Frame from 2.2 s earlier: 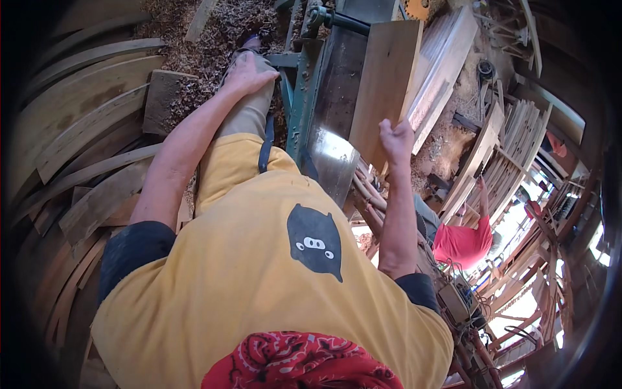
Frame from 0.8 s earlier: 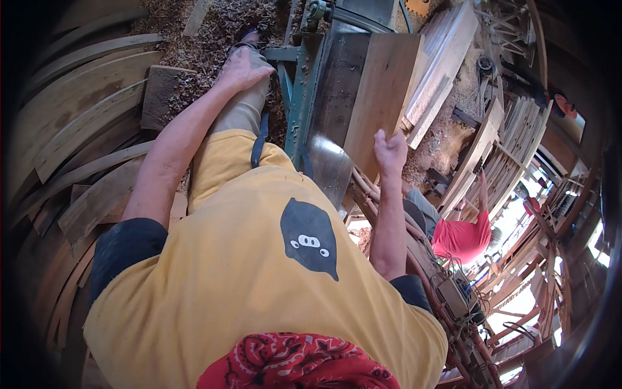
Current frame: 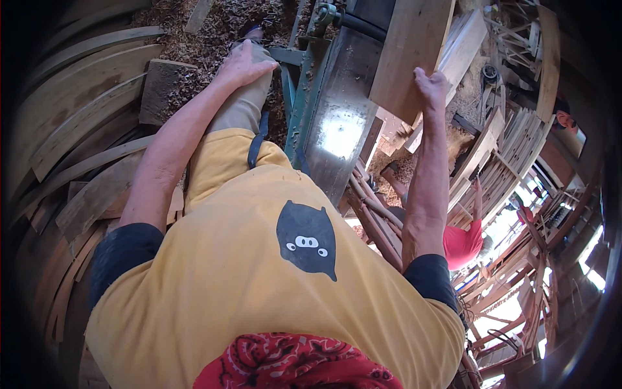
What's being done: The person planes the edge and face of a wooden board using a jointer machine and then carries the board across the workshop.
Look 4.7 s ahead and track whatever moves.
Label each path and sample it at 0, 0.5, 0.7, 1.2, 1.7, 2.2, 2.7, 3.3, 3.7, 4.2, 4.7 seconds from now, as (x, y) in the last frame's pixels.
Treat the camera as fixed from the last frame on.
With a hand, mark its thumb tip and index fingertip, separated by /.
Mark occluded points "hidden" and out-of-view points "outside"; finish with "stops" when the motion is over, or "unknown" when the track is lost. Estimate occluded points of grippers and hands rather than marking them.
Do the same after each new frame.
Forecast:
short wide wooden board: (413, 51) (416, 71) (385, 121) (399, 93) (412, 59) (422, 29) (425, 21) (407, 96) (385, 117) (397, 90) (410, 57)
left hand: (275, 62)/(248, 39) (271, 67)/(245, 46) (271, 70)/(246, 47) (274, 69)/(249, 46) (275, 65)/(249, 44) (274, 61)/(247, 38) (272, 59)/(245, 35) (268, 77)/(238, 49) (269, 76)/(239, 49) (274, 73)/(243, 47) (276, 69)/(247, 45)
right hand: (416, 65)/(420, 77) (415, 93)/(417, 106) (379, 152)/(384, 159) (395, 117)/(400, 118) (414, 79)/(414, 83) (427, 44)/(429, 55) (442, 32)/(436, 34) (423, 121)/(419, 115) (378, 144)/(383, 155) (394, 112)/(400, 121) (413, 75)/(417, 84)

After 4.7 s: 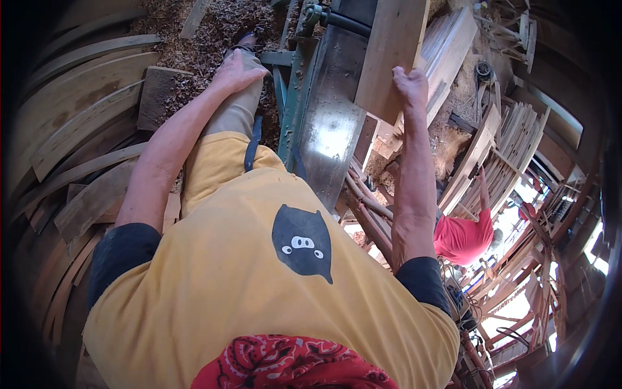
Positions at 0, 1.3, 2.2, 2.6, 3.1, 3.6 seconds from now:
short wide wooden board: (394, 49) outside (379, 100) (390, 69) (400, 27) outside
left hand: (264, 70)/(236, 49) (257, 56)/(227, 36) (259, 79)/(229, 55) (260, 74)/(230, 51) (260, 66)/(228, 44) (258, 54)/(227, 34)
right hand: (398, 65)/(403, 74) outside/(414, 1) (375, 127)/(382, 135) (390, 89)/(397, 99) (405, 38)/(409, 49) outside/(417, 6)

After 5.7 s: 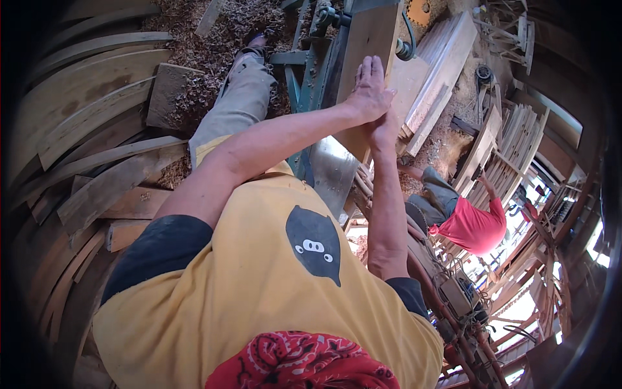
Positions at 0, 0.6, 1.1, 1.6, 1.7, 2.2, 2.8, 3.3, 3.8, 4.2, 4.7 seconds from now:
short wide wooden board: (369, 72) (380, 46) (384, 22) (385, 78) (363, 94) (374, 71) (380, 41) (379, 23) (361, 102) (374, 78) (383, 47)
left hand: (399, 94)/(378, 58) (413, 49)/(388, 18) (416, 9)/outside (410, 98)/(393, 58) (387, 119)/(371, 82) (396, 86)/(378, 52) (411, 40)/(387, 9) (411, 18)/outside (384, 128)/(369, 90) (399, 93)/(381, 59) (413, 57)/(392, 25)
right hand: (386, 98)/(376, 87) (391, 57)/(387, 47) (390, 17)/(392, 12) (406, 107)/(387, 94) (376, 127)/(367, 114) (383, 89)/(371, 83) (375, 53)/(381, 41) (385, 34)/(384, 24) (377, 129)/(363, 114) (393, 96)/(376, 85) (398, 61)/(390, 51)

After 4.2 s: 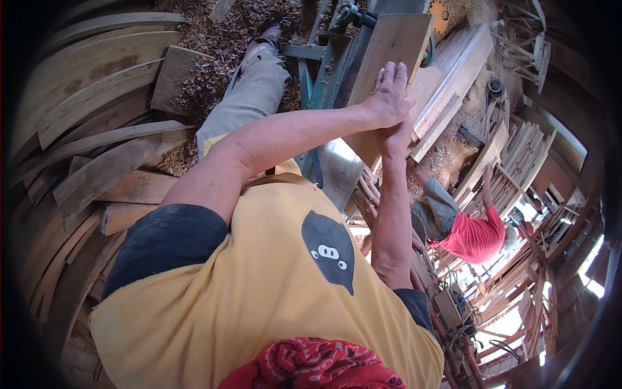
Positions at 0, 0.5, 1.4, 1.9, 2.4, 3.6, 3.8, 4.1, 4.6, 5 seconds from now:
short wide wooden board: (389, 80) (400, 49) (408, 26) (404, 11) (417, 2) (382, 80) (385, 67) (390, 52) (404, 32) (402, 13)
left hand: (413, 99)/(398, 62) (431, 63)/(411, 28) (446, 10)/outside outside outside (407, 102)/(390, 63) (411, 88)/(393, 49) (419, 70)/(400, 33) (439, 38)/(418, 3) (442, 11)/outside
right hand: (407, 101)/(390, 87) (415, 65)/(406, 54) (435, 10)/(423, 1) (428, 1)/outside outside (401, 102)/(383, 89) (401, 89)/(387, 77) (394, 73)/(392, 64) (408, 43)/(409, 36) (407, 15)/(411, 11)

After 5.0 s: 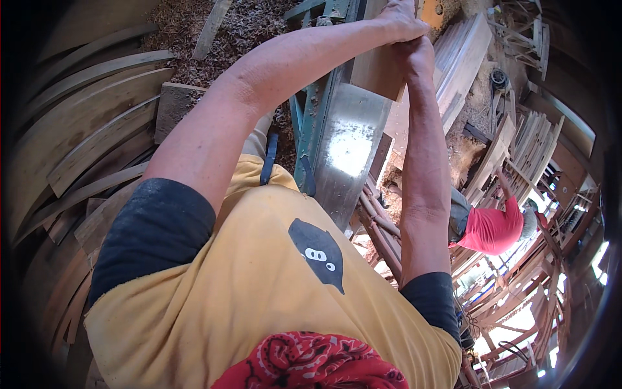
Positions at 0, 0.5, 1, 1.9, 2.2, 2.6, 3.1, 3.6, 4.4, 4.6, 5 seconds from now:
short wide wooden board: (385, 33) (389, 20) (397, 8) (367, 128) (374, 108) (380, 85) (387, 51) (394, 29) (407, 26) (406, 64) (392, 130)
left hand: (428, 26)/outside (431, 4)/outside outside (389, 144)/(370, 109) (400, 119)/(378, 84) (411, 89)/(386, 56) (428, 40)/(408, 16) (436, 3)/outside outside (276, 9)/outside (285, 76)/(279, 60)
right hand: (391, 35)/(396, 29) (400, 10)/(403, 6) outside (357, 161)/(367, 149) (370, 135)/(375, 123) (375, 109)/(380, 108) (391, 57)/(394, 53) (403, 17)/(404, 17) (433, 34)/(424, 36) (432, 91)/(425, 83) (412, 163)/(409, 151)

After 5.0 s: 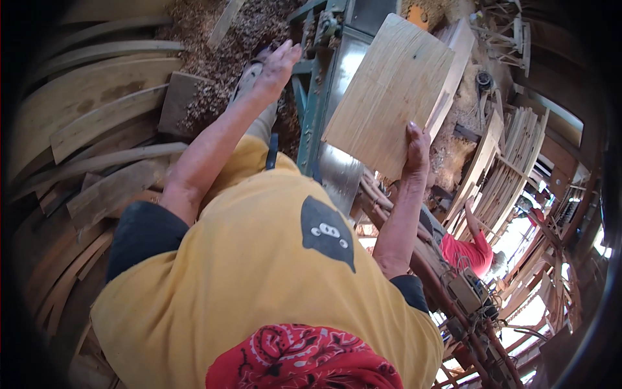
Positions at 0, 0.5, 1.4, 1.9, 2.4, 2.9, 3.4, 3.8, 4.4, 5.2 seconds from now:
short wide wooden board: (389, 95) (359, 109) (369, 47) (378, 22) (380, 0) (386, 55) (365, 98) (373, 74) (377, 41) (383, 9)
left hand: (296, 46)/(289, 40) (380, 126)/(357, 88) (395, 37)/(372, 26) outside/(388, 0) outside (407, 72)/(380, 39) (383, 115)/(363, 83) (395, 84)/(371, 56) (407, 32)/(385, 18) outside
right hand: (410, 121)/(405, 114) (361, 139)/(367, 138) (371, 51)/(377, 58) (383, 12)/(386, 19) outside (382, 91)/(388, 89) (359, 131)/(365, 126) (371, 102)/(375, 98) (381, 45)/(385, 48) outside/(393, 3)

